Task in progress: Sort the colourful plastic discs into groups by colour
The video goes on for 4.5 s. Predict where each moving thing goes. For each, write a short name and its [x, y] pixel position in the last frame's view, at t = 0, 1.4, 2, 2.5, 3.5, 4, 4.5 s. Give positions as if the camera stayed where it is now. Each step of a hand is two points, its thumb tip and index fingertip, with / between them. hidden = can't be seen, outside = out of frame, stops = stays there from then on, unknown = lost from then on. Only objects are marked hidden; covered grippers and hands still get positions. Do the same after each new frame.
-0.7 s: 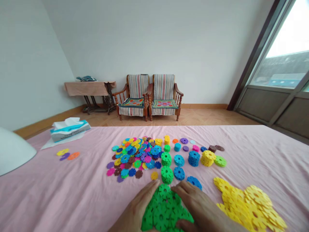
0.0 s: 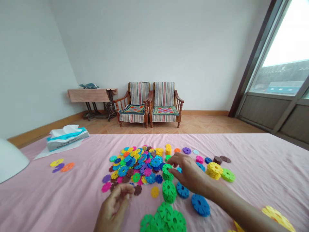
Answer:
blue plastic disc: [156, 161] hidden [153, 172] [189, 179] [201, 181] [199, 181] [201, 196]
left hand: [134, 194]/[135, 193] [136, 194]/[135, 200] [135, 195]/[136, 201] [137, 195]/[137, 199] stops
right hand: [172, 170]/[167, 168] [137, 168]/[139, 161] [153, 169]/[154, 168] [192, 178]/[189, 175] [206, 182]/[205, 179] [203, 181]/[203, 178] [206, 190]/[204, 189]

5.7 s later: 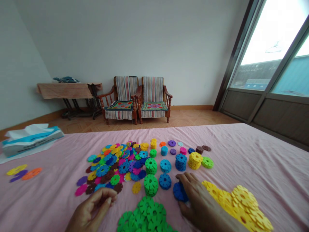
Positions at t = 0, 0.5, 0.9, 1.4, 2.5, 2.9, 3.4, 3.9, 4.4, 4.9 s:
blue plastic disc: [180, 190] [187, 178] [188, 178] [188, 178] hidden hidden hidden hidden hidden hidden
short stack of blue discs: [180, 193] [187, 180] stops
blue plastic disc: [165, 181] [165, 181] [165, 181] [165, 181] [165, 182] [188, 171] [188, 178] stops
right hand: [186, 202]/[176, 178] [188, 184]/[184, 168] [196, 187]/[187, 168] [193, 187]/[182, 170] [170, 190]/[163, 179] [190, 176]/[187, 169] [193, 183]/[187, 173] [183, 182]/[184, 171] [183, 179]/[184, 174] [168, 193]/[158, 180]

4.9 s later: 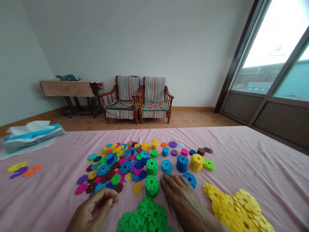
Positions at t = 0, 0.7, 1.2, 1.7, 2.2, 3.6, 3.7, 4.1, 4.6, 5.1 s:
blue plastic disc: [190, 180] [190, 180] [190, 180] [190, 180] [190, 180] [196, 168] [195, 170] [189, 180] [189, 180] [189, 168]
blue plastic disc: [167, 190] [170, 201] [170, 201] [169, 191] stops
right hand: [169, 194]/[159, 181] [177, 196]/[168, 199] [176, 200]/[165, 192] [176, 212]/[177, 222] [176, 207]/[175, 218] [196, 170]/[196, 161] [195, 174]/[193, 163] [190, 185]/[188, 170] [191, 183]/[189, 166] [192, 170]/[189, 159]

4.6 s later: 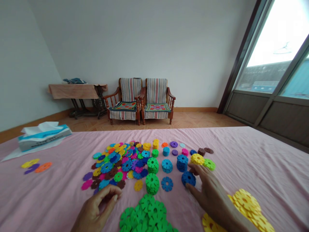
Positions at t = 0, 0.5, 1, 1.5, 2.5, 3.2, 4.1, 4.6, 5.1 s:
blue plastic disc: hidden hidden hidden hidden [189, 179] [192, 194] [188, 209] [187, 209] [187, 213]
blue plastic disc: [189, 179] [188, 167] [176, 174] [168, 183] stops
right hand: [190, 182]/[189, 166] [190, 168]/[188, 158] [176, 180]/[174, 166] [170, 189]/[166, 170] [191, 184]/[187, 174] [193, 187]/[191, 181] [195, 202]/[189, 202] [195, 217]/[182, 202] [194, 226]/[177, 196]

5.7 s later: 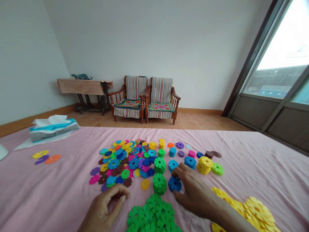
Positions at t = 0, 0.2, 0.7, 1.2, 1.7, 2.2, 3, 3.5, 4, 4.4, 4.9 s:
blue plastic disc: [196, 182] [196, 182] [196, 182] [196, 182] [190, 171] [175, 184] [175, 183] [175, 183] [175, 183] [175, 183] hidden
blue plastic disc: [190, 162] [190, 162] [190, 162] [190, 162] [190, 162] [190, 162] [190, 162] [190, 162] [190, 161] [194, 156] [175, 183]
right hand: [179, 189]/[173, 181] [179, 191]/[172, 181] [201, 187]/[193, 175] [201, 188]/[193, 177] [192, 178]/[190, 168] [179, 193]/[174, 181] [197, 183]/[190, 173] [196, 168]/[192, 159] [191, 165]/[187, 152] [193, 161]/[191, 145] [179, 188]/[173, 169]

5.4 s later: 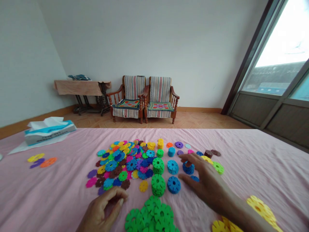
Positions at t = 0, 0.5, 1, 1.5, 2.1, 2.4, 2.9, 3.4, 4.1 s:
blue plastic disc: [189, 165] [189, 165] [189, 163] [194, 154] [173, 183] [173, 183] [173, 183] [173, 183] hidden
blue plastic disc: hidden hidden hidden [189, 163] [189, 163] [189, 163] [188, 163] [196, 153] [173, 183]
right hand: [183, 174]/[180, 159] [190, 162]/[188, 154] [189, 165]/[187, 151] [193, 157]/[193, 144] [178, 192]/[171, 170] [188, 164]/[184, 153] [189, 165]/[187, 151] [194, 156]/[194, 143] [178, 190]/[171, 170]

